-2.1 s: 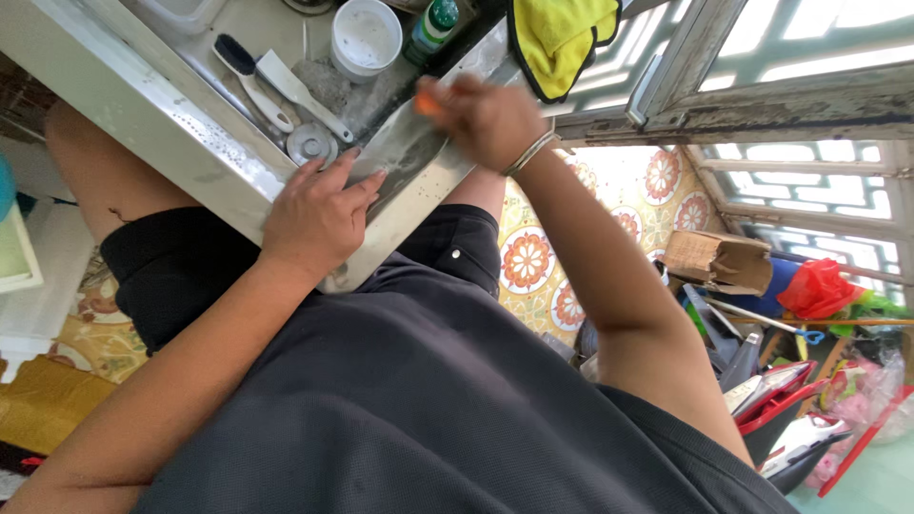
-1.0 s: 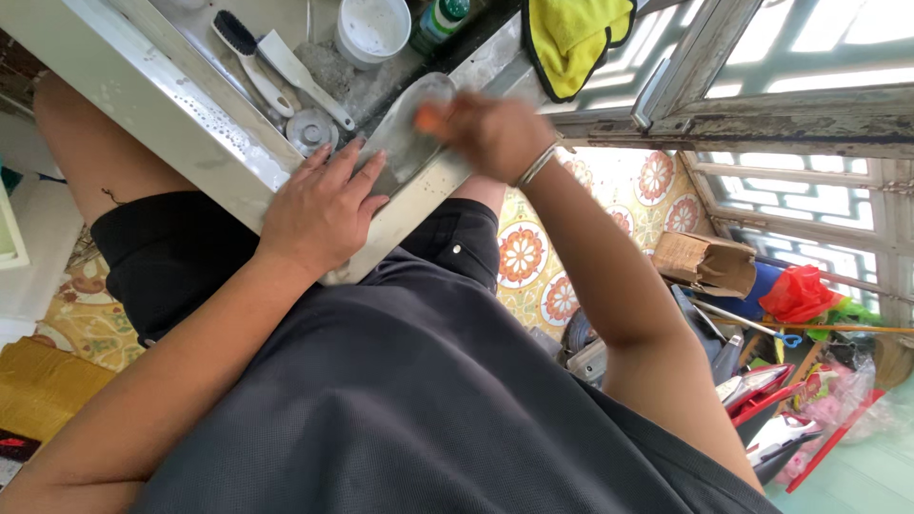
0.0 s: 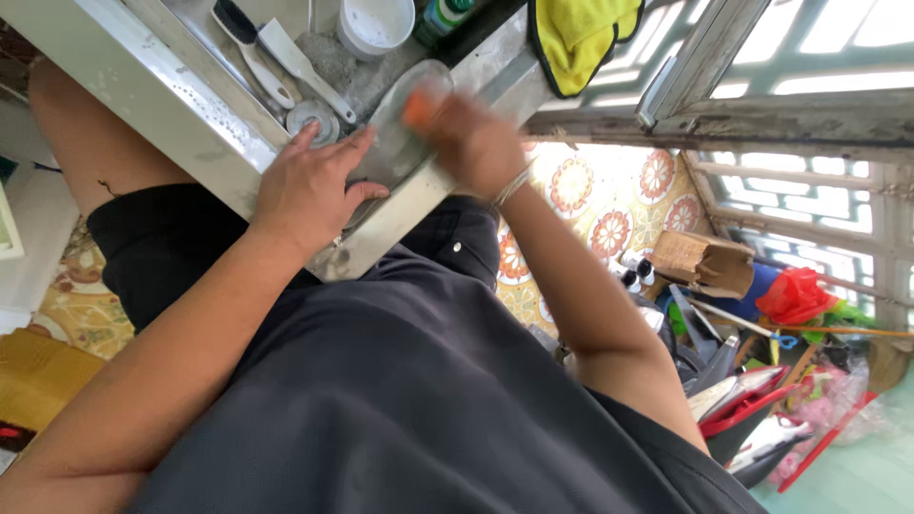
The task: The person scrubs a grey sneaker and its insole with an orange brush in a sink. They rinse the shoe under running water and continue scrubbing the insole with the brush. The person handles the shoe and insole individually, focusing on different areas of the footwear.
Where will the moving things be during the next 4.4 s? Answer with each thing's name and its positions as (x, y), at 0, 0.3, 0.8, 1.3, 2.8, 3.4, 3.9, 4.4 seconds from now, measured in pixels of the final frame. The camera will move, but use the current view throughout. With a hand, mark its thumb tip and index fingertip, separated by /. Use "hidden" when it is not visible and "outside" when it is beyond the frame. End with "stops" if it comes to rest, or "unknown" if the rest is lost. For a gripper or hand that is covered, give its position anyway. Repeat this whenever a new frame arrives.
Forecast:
grey shoe insole: (391, 140) (386, 144) (390, 141) (390, 143) (391, 137) (391, 138) (390, 142) (268, 136)
orange scrub brush: (423, 111) (404, 124) (437, 101) (426, 126) (433, 95) (435, 96) (427, 116) (391, 15)
left hand: (390, 196)/(373, 130) (387, 192)/(369, 127) (387, 194)/(370, 126) (386, 197)/(372, 128) (384, 192)/(370, 124) (386, 193)/(372, 124) (387, 197)/(374, 129) (269, 182)/(271, 147)
right hand: (433, 140)/(410, 112) (421, 157)/(401, 108) (443, 121)/(432, 80) (432, 134)/(409, 112) (443, 115)/(426, 76) (447, 122)/(434, 80) (439, 135)/(424, 111) (408, 43)/(402, 12)

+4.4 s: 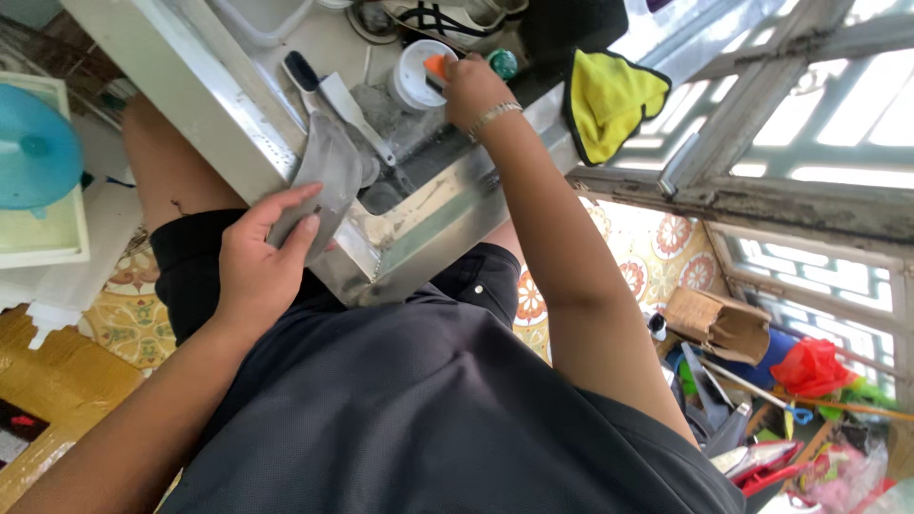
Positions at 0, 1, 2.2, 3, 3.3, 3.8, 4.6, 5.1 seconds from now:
grey shoe insole: (323, 178) (354, 188) (363, 199) (363, 199) (366, 199) (365, 199) (371, 198) (363, 197)
orange scrub brush: (438, 70) (377, 189) (373, 242) (372, 249) (365, 262) (375, 253) (370, 241) (393, 202)
left hand: (317, 220)/(323, 188) (373, 248)/(353, 180) (369, 254)/(356, 185) (366, 259)/(350, 186) (366, 260)/(352, 184) (364, 258)/(355, 187) (367, 269)/(360, 195) (362, 272)/(355, 201)
right hand: (451, 96)/(449, 68) (377, 222)/(378, 170) (388, 267)/(375, 220) (385, 270)/(377, 225) (382, 276)/(373, 230) (392, 273)/(377, 230) (389, 259)/(368, 221) (392, 238)/(381, 190)

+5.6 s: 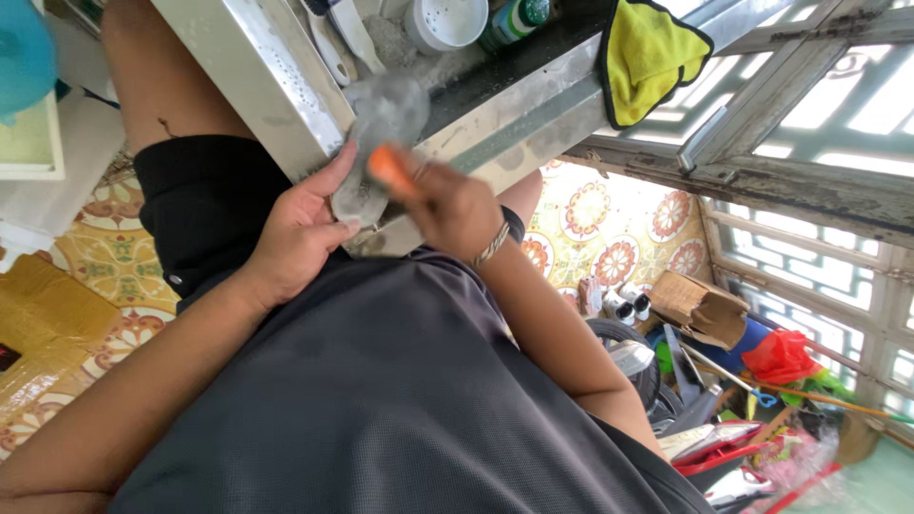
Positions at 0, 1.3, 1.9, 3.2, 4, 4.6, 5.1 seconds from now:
grey shoe insole: (371, 143) (387, 140) (395, 148) (364, 159) (385, 137) (364, 133) (357, 131)
orange scrub brush: (394, 171) (353, 197) (357, 203) (381, 129) (344, 202) (354, 199) (349, 196)
left hand: (356, 224)/(359, 146) (350, 233)/(357, 149) (346, 212)/(361, 153) (339, 200)/(359, 155) (343, 201)/(359, 146) (334, 207)/(340, 133) (324, 183)/(335, 129)
right hand: (393, 191)/(392, 137) (379, 216)/(358, 171) (387, 206)/(363, 162) (384, 166)/(383, 130) (382, 211)/(369, 182) (375, 205)/(365, 157) (366, 222)/(354, 164)

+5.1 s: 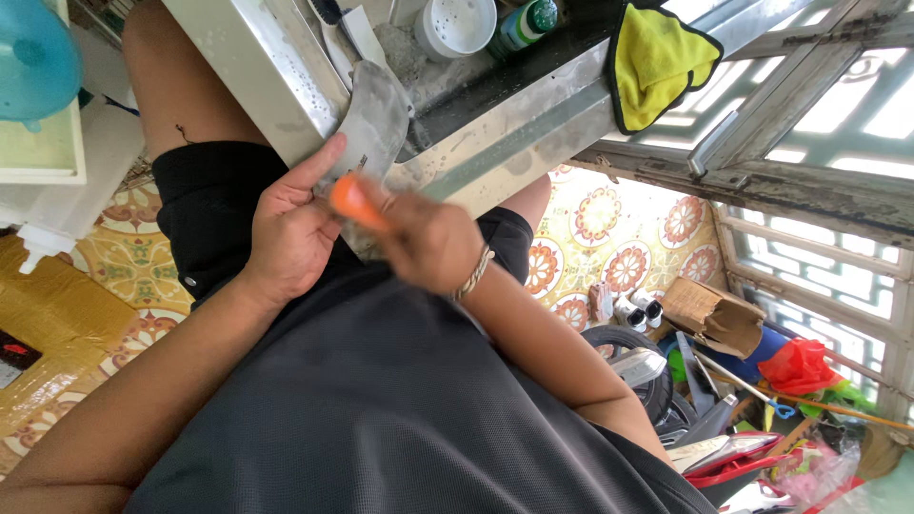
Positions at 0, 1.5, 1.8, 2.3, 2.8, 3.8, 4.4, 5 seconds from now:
grey shoe insole: (367, 140) (418, 135) (389, 118) (361, 122) (451, 149) (456, 142) stops
orange scrub brush: (358, 204) (483, 84) (481, 10) (454, 8) (513, 123) (526, 111) (506, 122) (482, 138)
left hand: (335, 192)/(345, 139) (401, 167)/(427, 74) (387, 161)/(391, 67) (361, 160)/(364, 83) (455, 181)/(478, 145) (457, 176)/(471, 149) (457, 180)/(472, 151) (459, 180)/(466, 161)
right hand: (376, 230)/(364, 174) (466, 147)/(451, 85) (481, 25)/outside (470, 29)/(465, 16) (511, 153)/(528, 98) (511, 146)/(525, 93) (501, 160)/(511, 108) (497, 173)/(498, 118)

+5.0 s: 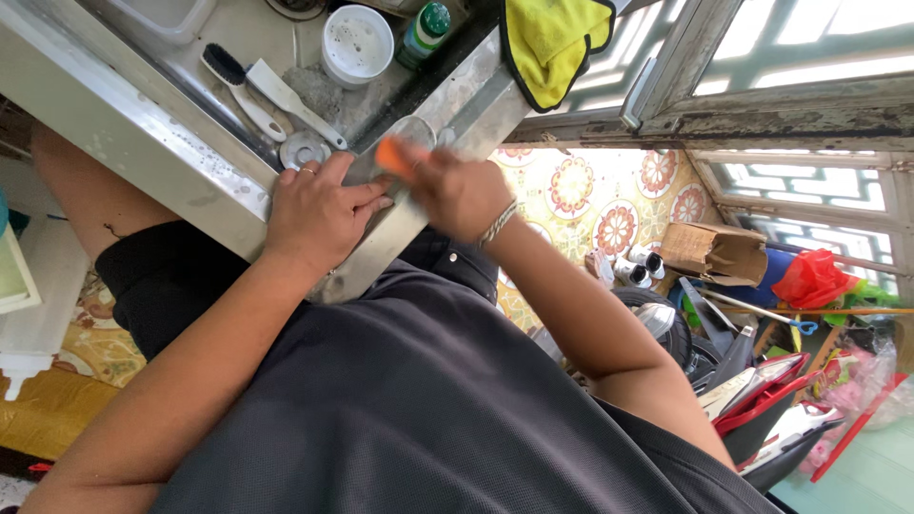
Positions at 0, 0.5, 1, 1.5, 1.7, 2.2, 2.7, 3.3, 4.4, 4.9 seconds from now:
grey shoe insole: (367, 171) (375, 165) (375, 169) (367, 172) (368, 171) (381, 164) (374, 163) (374, 162) (376, 166) (381, 157)
orange scrub brush: (397, 158) (424, 115) (422, 123) (401, 150) (398, 146) (438, 106) (408, 147) (409, 142) (393, 152) (432, 106)
left hand: (386, 205)/(388, 185) (387, 202)/(390, 184) (369, 205)/(392, 184) (354, 199)/(388, 184) (351, 199)/(390, 183) (352, 200)/(394, 182) (359, 195)/(403, 164) (360, 197)/(398, 168) (354, 200)/(395, 180) (358, 197)/(401, 178)
right hand: (424, 186)/(404, 135) (425, 157)/(418, 105) (423, 153)/(418, 106) (415, 167)/(407, 115) (418, 174)/(409, 131) (431, 144)/(430, 92) (429, 171)/(424, 116) (426, 162)/(419, 109) (418, 175)/(412, 122) (430, 145)/(430, 94)

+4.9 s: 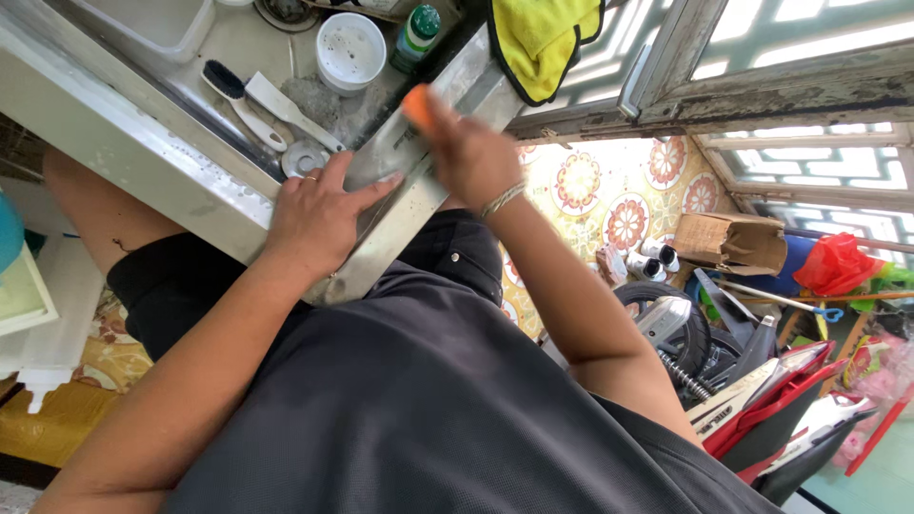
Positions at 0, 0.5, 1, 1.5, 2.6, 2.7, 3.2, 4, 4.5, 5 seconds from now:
grey shoe insole: (376, 163) (379, 161) (393, 140) (379, 161) (401, 143) (389, 161) (395, 158) (401, 138) (389, 157) (391, 160)
orange scrub brush: (423, 110) (406, 121) (364, 160) (417, 104) (377, 177) (405, 144) (416, 132) (377, 168) (387, 138) (405, 119)
left hand: (355, 203)/(396, 183) (359, 200)/(399, 182) (360, 198)/(391, 187) (366, 201)/(391, 189) (379, 187)/(366, 139) (379, 189)/(367, 140) (385, 179)/(379, 142) (378, 180)/(373, 128) (382, 184)/(379, 134) (381, 187)/(373, 135)
right hand: (423, 148)/(419, 97) (416, 143)/(407, 95) (394, 179)/(383, 133) (416, 143)/(406, 93) (412, 195)/(392, 147) (422, 165)/(411, 113) (426, 159)/(418, 112) (408, 197)/(388, 154) (398, 163)/(388, 110) (422, 143)/(402, 100)

